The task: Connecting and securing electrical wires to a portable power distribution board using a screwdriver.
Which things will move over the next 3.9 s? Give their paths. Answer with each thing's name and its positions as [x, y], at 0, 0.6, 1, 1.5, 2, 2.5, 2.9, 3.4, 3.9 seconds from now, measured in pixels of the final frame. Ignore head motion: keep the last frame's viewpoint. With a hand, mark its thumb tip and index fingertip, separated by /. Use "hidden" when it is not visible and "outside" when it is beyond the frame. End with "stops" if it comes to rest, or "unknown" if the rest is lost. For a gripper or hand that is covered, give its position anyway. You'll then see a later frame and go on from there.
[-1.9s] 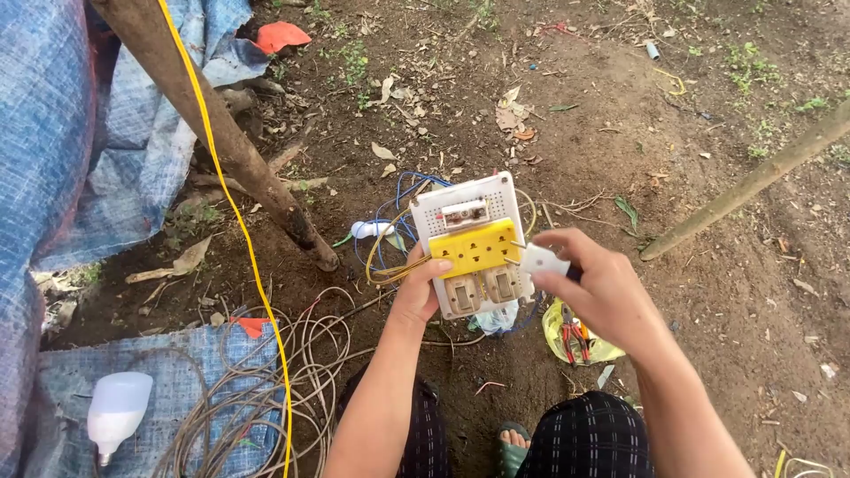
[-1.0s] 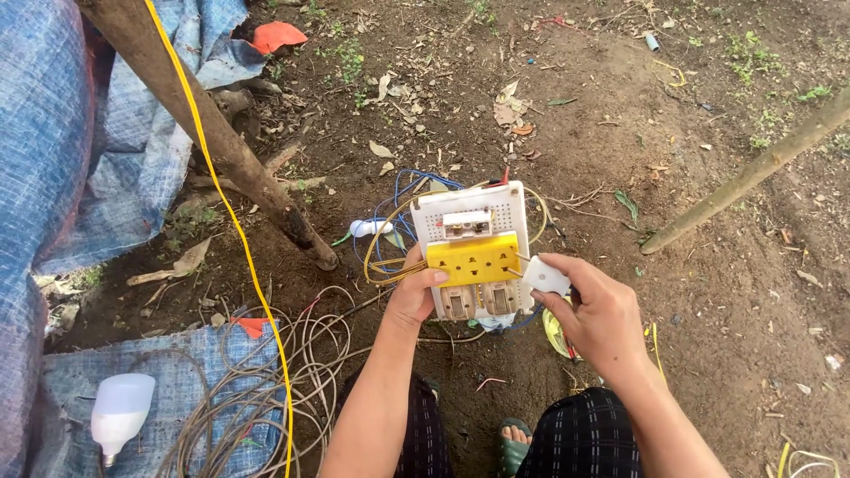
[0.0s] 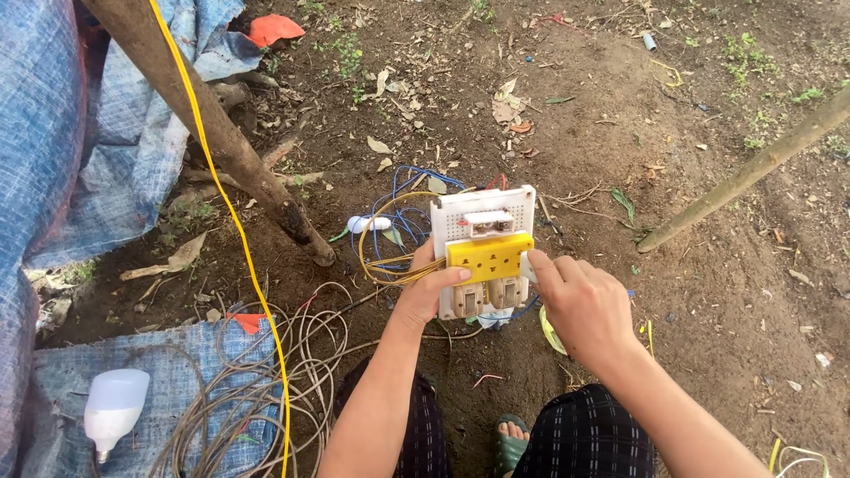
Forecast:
white plug with blue cord: [527, 266] [525, 267] [526, 269] [528, 272] [528, 297] [511, 284] [511, 279] stops
left hand: [479, 278]/[473, 228] [490, 279]/[481, 240] [499, 290]/[490, 249] [488, 281]/[485, 234] [458, 273]/[458, 221] [461, 272]/[458, 221] [477, 276]/[467, 228] [482, 278]/[470, 242] [494, 294]/[475, 256]
right hand: [547, 279]/[539, 260] [544, 285]/[535, 267] [551, 282]/[535, 264] [534, 287]/[532, 259] [520, 314]/[525, 275] [519, 302]/[522, 271] [515, 279]/[524, 299] [505, 278]/[526, 287] [510, 279]/[534, 293]

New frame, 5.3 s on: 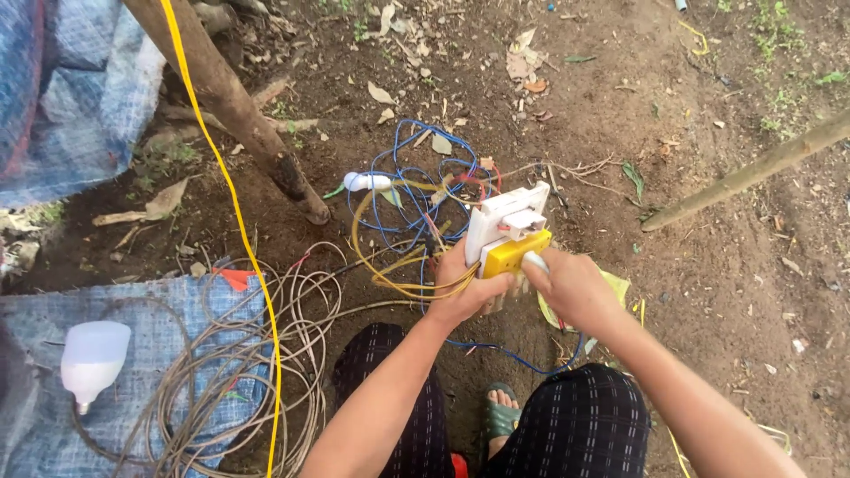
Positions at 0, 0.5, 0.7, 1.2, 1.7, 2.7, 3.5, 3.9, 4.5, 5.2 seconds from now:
white power board with yellow sockets: [510, 247] [509, 240] [491, 226] [490, 219] [518, 246] [566, 236] [558, 235] [559, 238] [555, 236] [538, 231]
white plug with blue cord: [534, 262] [533, 245] [505, 230] [496, 218] [530, 253] [580, 244] [568, 243] [567, 244] [561, 243] [538, 233]
left hand: [511, 281]/[493, 251] [521, 255]/[502, 220] [492, 243]/[479, 203] [477, 229]/[468, 194] [531, 262]/[514, 210] [550, 291]/[528, 232] [553, 288]/[519, 236] [552, 289]/[517, 236] [542, 273]/[515, 237] [522, 261]/[500, 230]
right hand: [523, 264]/[542, 276] [536, 239]/[561, 237] [574, 239]/[581, 214] [514, 266]/[532, 223] [550, 241]/[533, 229] [607, 235]/[589, 228] [595, 235]/[580, 229] [595, 236]/[582, 227] [590, 238]/[579, 229] [540, 276]/[575, 216]

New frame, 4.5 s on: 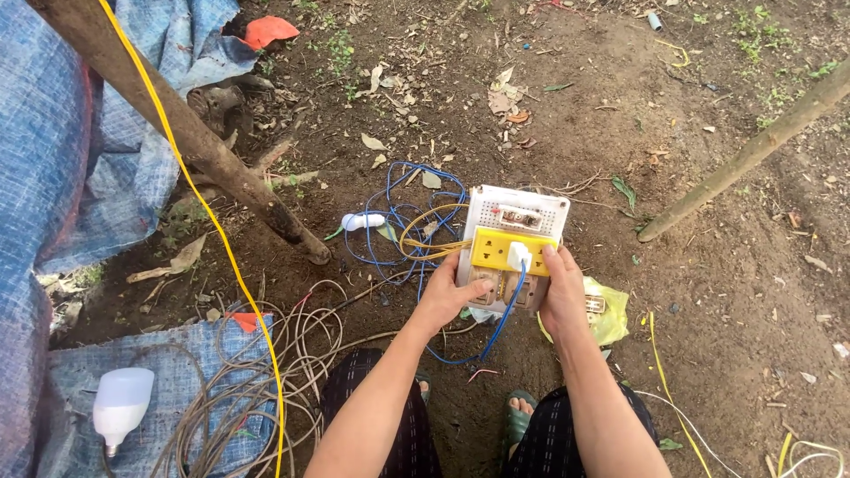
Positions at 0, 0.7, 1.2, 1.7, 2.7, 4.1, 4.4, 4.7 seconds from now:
white power board with yellow sockets: [513, 250] [495, 246] [494, 246] [486, 238] [499, 243] [487, 244] [467, 237] [409, 230]
white plug with blue cord: [519, 255] [495, 248] [494, 250] [489, 241] [505, 260] [490, 244] [435, 217] [361, 222]
left hand: [498, 284]/[478, 254] [481, 275]/[465, 249] [484, 289]/[461, 253] [482, 281]/[456, 242] [484, 279]/[464, 240] [472, 265]/[461, 255] [421, 232]/[456, 237] [384, 240]/[431, 223]
right hand: [546, 248]/[539, 241] [495, 287]/[528, 228] [494, 291]/[528, 230] [482, 294]/[524, 223] [490, 284]/[522, 228] [503, 267]/[519, 230] [540, 270]/[533, 247] [546, 279]/[539, 269]

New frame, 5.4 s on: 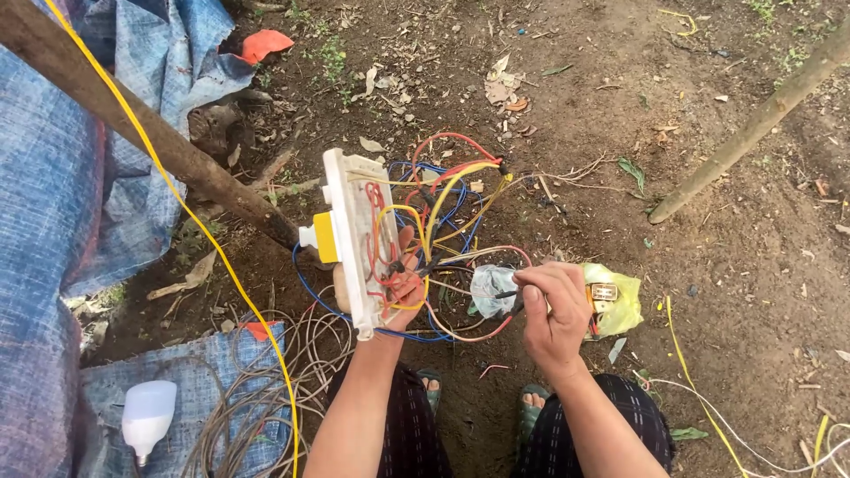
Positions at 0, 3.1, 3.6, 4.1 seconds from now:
white power board with yellow sockets: [353, 242] [382, 245] [388, 245] [421, 221]
white plug with blue cord: [308, 236] [327, 239] [334, 240] [401, 227]
left hand: [351, 254]/[416, 222] [345, 248]/[399, 212] [356, 248]/[406, 231] [389, 245]/[395, 228]

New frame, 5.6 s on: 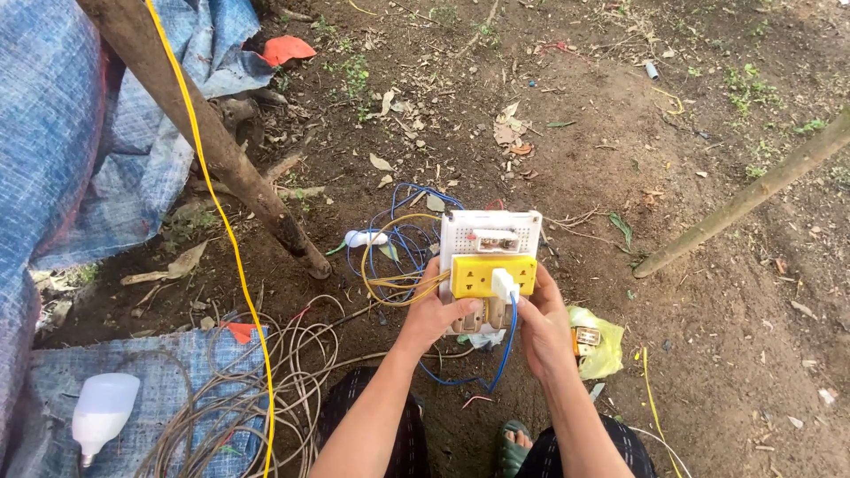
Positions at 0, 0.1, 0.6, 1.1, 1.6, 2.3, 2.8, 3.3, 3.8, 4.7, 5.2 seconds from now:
white power board with yellow sockets: [491, 272] [491, 274] [487, 277] [496, 286] [506, 297] [509, 302] [512, 307] [512, 307] [506, 303] [506, 312] [505, 315]
white plug with blue cord: [503, 283] [503, 289] [495, 296] [505, 313] [513, 328] [515, 336] [516, 342] [517, 338] [511, 323] [521, 342] [517, 340]
left hand: [485, 305]/[464, 262] [484, 304]/[464, 261] [487, 307]/[467, 258] [492, 321]/[474, 273] [494, 330]/[482, 285] [495, 335]/[485, 290] [498, 341]/[490, 296] [502, 341]/[493, 295] [500, 332]/[489, 287] [501, 339]/[489, 300] [500, 341]/[489, 300]
right hand: [504, 298]/[527, 258] [505, 299]/[529, 258] [514, 300]/[530, 262] [527, 294]/[532, 264] [534, 296]/[542, 267] [537, 295]/[549, 270] [546, 290]/[549, 275] [544, 290]/[548, 277] [533, 289]/[545, 269] [526, 298]/[525, 292] [543, 294]/[540, 288]

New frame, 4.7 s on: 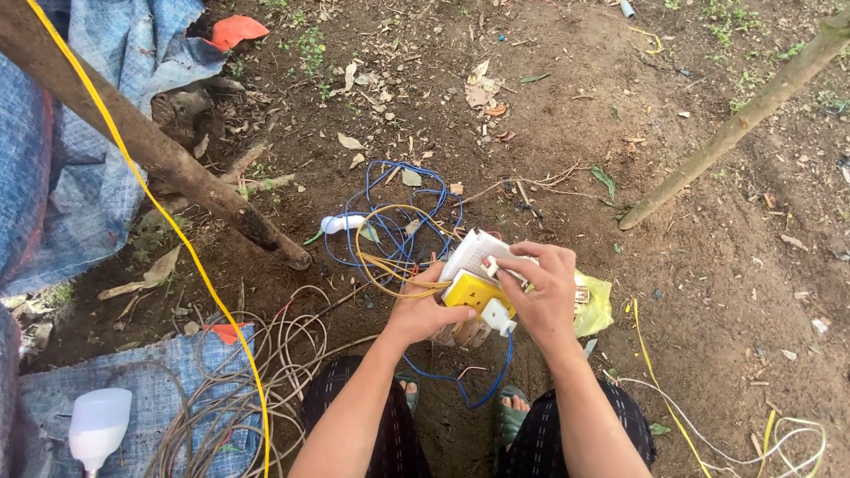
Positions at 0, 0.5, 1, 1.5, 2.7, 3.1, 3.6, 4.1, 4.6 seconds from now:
white power board with yellow sockets: [481, 287] [480, 290] [476, 290] [475, 293] [459, 270] [411, 256] [379, 244] [382, 249] [380, 257]
white plug with blue cord: [498, 316] [495, 314] [494, 311] [495, 320] [475, 288] [423, 273] [386, 261] [390, 268] [391, 272]
left hand: [477, 315]/[463, 276] [476, 317]/[464, 276] [474, 316]/[460, 275] [475, 319]/[461, 278] [467, 300]/[442, 262] [413, 275]/[391, 246] [382, 262]/[354, 232] [384, 269]/[357, 240] [380, 275]/[351, 252]
right hand: [500, 270]/[498, 264] [517, 263]/[513, 258] [497, 272]/[499, 257] [503, 268]/[499, 272] [605, 306]/[604, 298] [579, 351]/[575, 351] [556, 343]/[552, 341] [469, 320]/[470, 319] [483, 320]/[483, 312]

